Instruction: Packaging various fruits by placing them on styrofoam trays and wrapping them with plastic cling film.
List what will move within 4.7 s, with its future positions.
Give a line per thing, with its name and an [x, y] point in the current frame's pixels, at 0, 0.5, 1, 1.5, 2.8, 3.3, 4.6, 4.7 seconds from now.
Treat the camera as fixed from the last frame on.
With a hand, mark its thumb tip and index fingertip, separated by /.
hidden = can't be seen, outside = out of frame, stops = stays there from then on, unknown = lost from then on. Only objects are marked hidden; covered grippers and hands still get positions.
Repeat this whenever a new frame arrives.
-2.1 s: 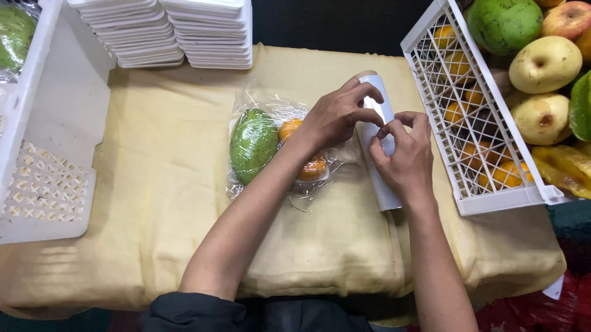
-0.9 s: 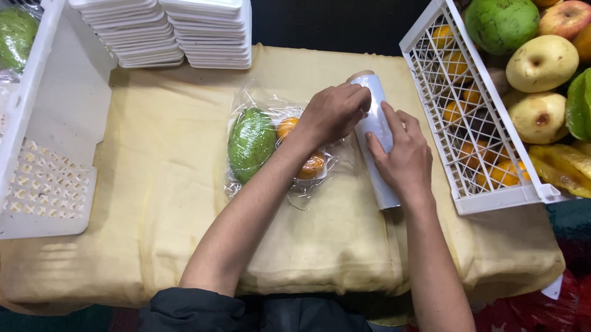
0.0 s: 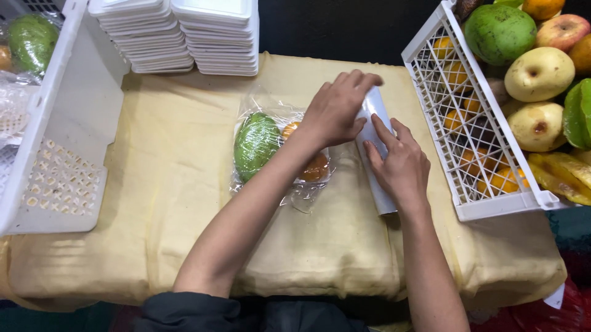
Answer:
roll of cling film: [380, 148] [380, 147] [379, 146] [379, 147] [369, 147] [392, 144] [445, 163] [445, 163]
left hand: [361, 119]/[378, 81] [360, 103]/[361, 99] [350, 85]/[347, 83] [360, 107]/[366, 85] [328, 63]/[326, 64] [336, 57]/[335, 56] [365, 85]/[371, 76] [359, 88]/[368, 73]
right hand: [368, 144]/[374, 117] [371, 143]/[376, 117] [372, 140]/[378, 116] [370, 141]/[376, 117] [364, 145]/[367, 120] [389, 138]/[402, 113] [364, 138]/[362, 146] [368, 142]/[365, 149]

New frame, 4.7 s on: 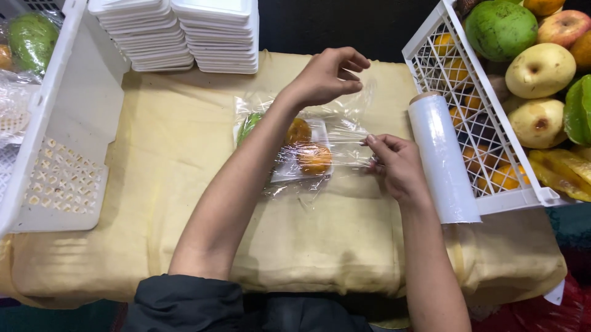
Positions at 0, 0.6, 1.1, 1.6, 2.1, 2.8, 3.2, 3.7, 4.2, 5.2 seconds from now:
film-wrapped tray with green mango and two oranges: [284, 149] [286, 148] [287, 148] [285, 151] [285, 151] [285, 153] [283, 151] [281, 158] [279, 153] [286, 162]
left hand: [359, 84]/[367, 68] [333, 118]/[329, 116] [336, 93]/[332, 96] [324, 95]/[338, 83] [310, 97]/[341, 68] [328, 65]/[325, 65] [257, 101]/[242, 90] [250, 99]/[249, 105] [253, 101]/[244, 102] [245, 95]/[270, 101]
right hand: [367, 138]/[364, 144] [354, 152]/[355, 164] [358, 146]/[353, 156] [333, 149]/[338, 145] [362, 142]/[362, 116] [303, 148]/[332, 107] [304, 150]/[323, 102] [305, 106]/[304, 107] [314, 103]/[311, 100] [296, 130]/[297, 121]

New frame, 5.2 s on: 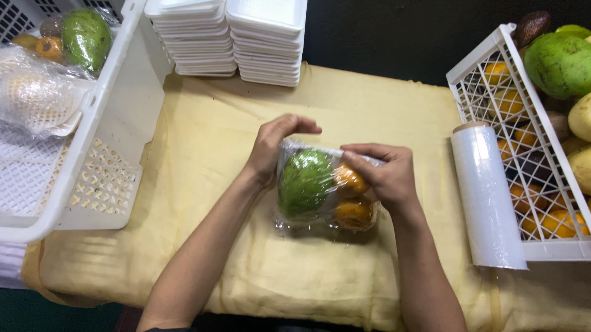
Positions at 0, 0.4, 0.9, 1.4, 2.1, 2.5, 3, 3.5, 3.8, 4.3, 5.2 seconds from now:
film-wrapped tray with green mango and two oranges: [327, 186] [352, 132] [331, 119] [332, 184] [332, 180] [330, 178] [330, 180] [330, 182] [327, 183] [326, 177] [306, 160]
left hand: [296, 116]/[318, 123] [274, 117]/[311, 114] [319, 157]/[314, 126] [309, 186]/[319, 169] [321, 137]/[319, 155] [314, 129]/[324, 140] [299, 145]/[325, 138] [319, 145]/[327, 145] [321, 150]/[333, 136] [311, 141]/[315, 129] [277, 175]/[248, 117]
right hand: [342, 155]/[343, 146] [402, 128]/[391, 130] [406, 134]/[410, 119] [365, 150]/[364, 145] [384, 141]/[378, 147] [384, 138]/[378, 132] [377, 146]/[371, 129] [382, 158]/[366, 146] [363, 149]/[360, 125] [368, 145]/[365, 115] [378, 145]/[330, 142]

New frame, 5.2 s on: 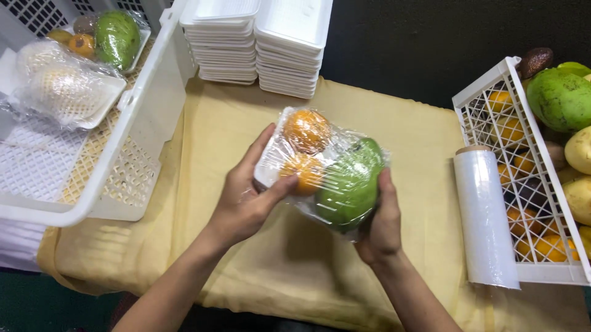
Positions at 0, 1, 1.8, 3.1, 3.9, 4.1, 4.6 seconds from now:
film-wrapped tray with green mango and two oranges: [322, 171] outside outside [53, 159] stops
white styrofoam tray: [226, 8] [226, 8] [226, 8] [226, 8] outside [270, 5] [331, 130]
left hand: [298, 183]/[274, 128] outside outside unknown
right hand: [390, 163]/[345, 156] outside/[51, 38] [1, 156]/[14, 154] outside [281, 7]/outside [313, 61]/[315, 45] [415, 146]/[408, 135]

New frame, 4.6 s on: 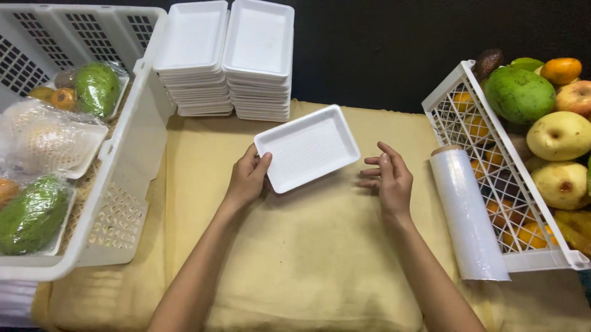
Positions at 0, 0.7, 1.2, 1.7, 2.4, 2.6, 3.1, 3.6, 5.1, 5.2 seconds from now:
white styrofoam tray: [307, 148] [317, 189] [316, 195] stops
brownish orange tangerine: hidden outside outside outside outside outside [579, 79] [313, 165] [295, 184] [296, 184]
left hand: [269, 154]/[270, 144] [280, 174]/[278, 158] [278, 182]/[277, 162] [279, 182]/[281, 166] [267, 162]/[268, 149] [267, 163]/[267, 150] [269, 168]/[271, 151] [284, 178]/[283, 151] [285, 183]/[288, 156] [287, 182]/[290, 158]
right hand: [384, 154]/[377, 144] [364, 179]/[369, 157] [365, 180]/[363, 167] [415, 179]/[413, 165] outside outside [556, 89]/outside [303, 183]/[317, 143] [426, 168]/[435, 135] [450, 163]/[461, 131]

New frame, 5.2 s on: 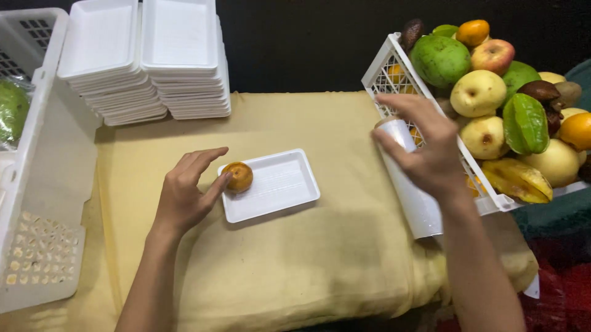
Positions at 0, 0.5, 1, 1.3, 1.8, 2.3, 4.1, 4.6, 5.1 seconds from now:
bright orange tangerine: [578, 131] [588, 133] [586, 98] [396, 118] [268, 150] [259, 170] [266, 168] hidden hidden
deep orange tangerine: [473, 32] [473, 32] [473, 32] [473, 32] [473, 32] [473, 32] [473, 32] [475, 23] [358, 74]
left hand: [228, 177]/[226, 151] [299, 171]/[306, 151] [342, 168]/[347, 141] [329, 162]/[335, 122] [282, 165]/[273, 126] [247, 197]/[246, 161] [252, 189]/[246, 150] [326, 153]/[328, 102] [353, 95]/[347, 67]
right hand: [373, 131]/[377, 99] [582, 116]/outside [570, 101]/[587, 92] [409, 121]/[412, 103] [279, 166]/[279, 121] [268, 181]/[264, 153] [489, 0]/outside [459, 27]/[480, 11] [354, 100]/[367, 57]

